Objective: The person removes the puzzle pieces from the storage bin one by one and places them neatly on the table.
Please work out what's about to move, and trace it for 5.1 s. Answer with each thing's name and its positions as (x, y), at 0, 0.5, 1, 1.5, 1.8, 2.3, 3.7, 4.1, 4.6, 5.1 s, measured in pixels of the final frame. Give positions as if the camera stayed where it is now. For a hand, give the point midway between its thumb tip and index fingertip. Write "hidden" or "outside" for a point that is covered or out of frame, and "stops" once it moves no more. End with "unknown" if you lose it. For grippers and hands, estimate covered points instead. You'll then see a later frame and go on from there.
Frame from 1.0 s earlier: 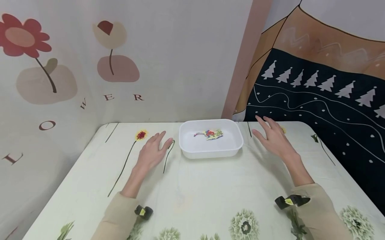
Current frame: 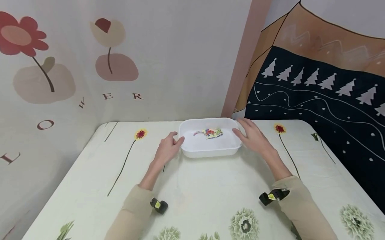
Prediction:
small pale green puzzle piece: hidden hidden hidden hidden hidden hidden (219, 133) (223, 130) (237, 128) (246, 132)
right hand: (230, 124) (221, 124) (215, 127) (213, 131) (213, 133) (214, 135) (215, 131) (219, 128) (233, 124) (243, 129)

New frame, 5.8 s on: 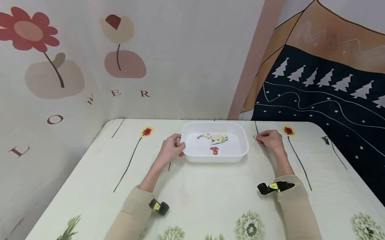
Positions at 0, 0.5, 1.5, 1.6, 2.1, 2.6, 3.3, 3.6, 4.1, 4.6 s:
red puzzle piece: (214, 150) (214, 150) (214, 150) (214, 150) (214, 150) (214, 150) (214, 150) (215, 149) (215, 143) (220, 135)
right hand: (253, 137) (255, 134) (244, 122) (241, 122) (224, 128) (212, 140) (209, 151) (209, 150) (210, 140) (218, 134)

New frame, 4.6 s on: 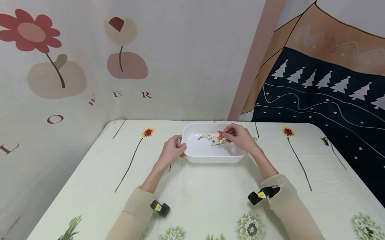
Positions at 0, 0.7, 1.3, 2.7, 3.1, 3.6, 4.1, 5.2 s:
red puzzle piece: (221, 135) (239, 128) (256, 130) (262, 138) stops
right hand: (219, 134) (237, 126) (255, 126) (260, 137) (262, 136) (261, 131) (251, 125) (221, 131)

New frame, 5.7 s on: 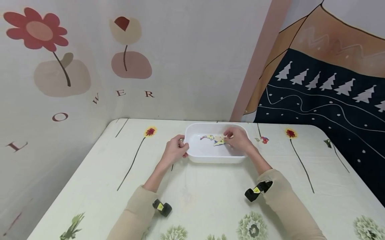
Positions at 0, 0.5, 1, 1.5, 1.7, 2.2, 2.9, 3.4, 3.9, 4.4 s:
small yellow-green puzzle piece: hidden hidden (223, 140) (221, 138) (224, 136) (234, 130) (255, 128) (269, 135) (274, 139) (274, 139)
right hand: (220, 138) (220, 142) (218, 142) (217, 139) (220, 137) (231, 131) (252, 128) (266, 134) (272, 139) (273, 140)

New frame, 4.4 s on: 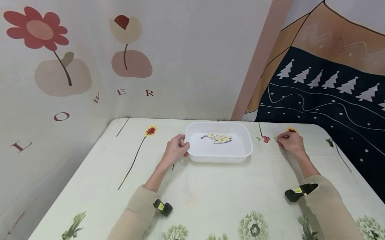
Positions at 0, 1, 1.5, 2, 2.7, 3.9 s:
right hand: (274, 139) (270, 132) (255, 127) (237, 127) (218, 133) (213, 139)

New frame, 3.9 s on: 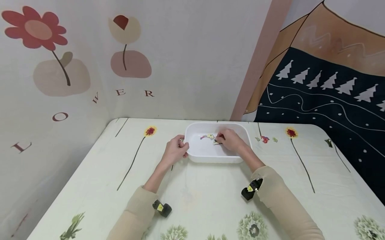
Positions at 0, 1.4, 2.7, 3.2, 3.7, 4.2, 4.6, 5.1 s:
pale yellow puzzle piece: (216, 139) (239, 124) (278, 130) (280, 136) stops
right hand: (212, 140) (236, 123) (275, 132) (279, 138) (280, 140) (280, 139) (278, 135) (268, 129)

